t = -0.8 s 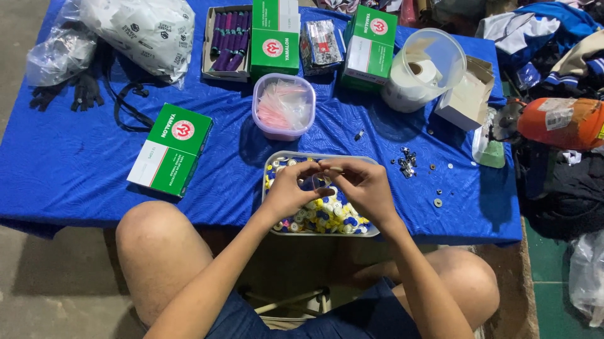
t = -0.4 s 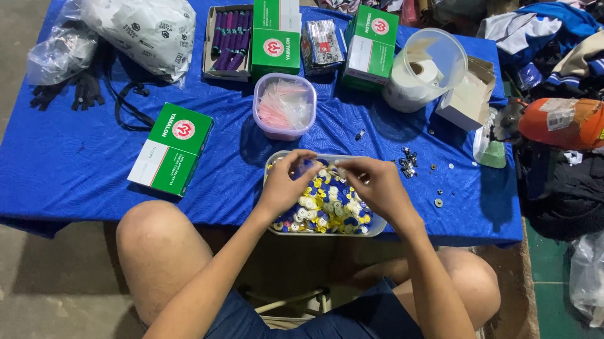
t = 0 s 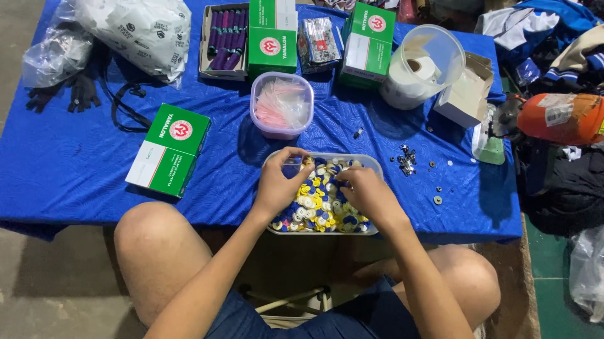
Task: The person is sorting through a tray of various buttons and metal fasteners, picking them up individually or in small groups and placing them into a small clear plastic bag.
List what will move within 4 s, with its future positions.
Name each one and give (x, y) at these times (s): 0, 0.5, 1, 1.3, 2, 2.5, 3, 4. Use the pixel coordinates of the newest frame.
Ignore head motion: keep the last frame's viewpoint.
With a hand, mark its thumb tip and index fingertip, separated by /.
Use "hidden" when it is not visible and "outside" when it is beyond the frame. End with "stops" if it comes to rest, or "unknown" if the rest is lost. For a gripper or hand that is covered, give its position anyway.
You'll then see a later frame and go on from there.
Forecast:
small clear plastic bag: (295, 166) (294, 166) (298, 175) (298, 176) (298, 173) (301, 173) stops
blue button: hidden hidden hidden hidden (308, 166) (318, 168) stops
left hand: (311, 166)/(309, 153) (305, 163)/(309, 156) (305, 177)/(308, 166) (304, 179)/(306, 166) (302, 178)/(303, 162) (310, 169)/(313, 159) (320, 178)/(320, 165) (319, 180)/(320, 168)
right hand: (344, 187)/(337, 178) (331, 166)/(327, 157) (315, 176)/(317, 162) (325, 169)/(322, 160) (310, 167)/(310, 163) (317, 171)/(315, 163) (326, 173)/(317, 161) (321, 169)/(319, 162)

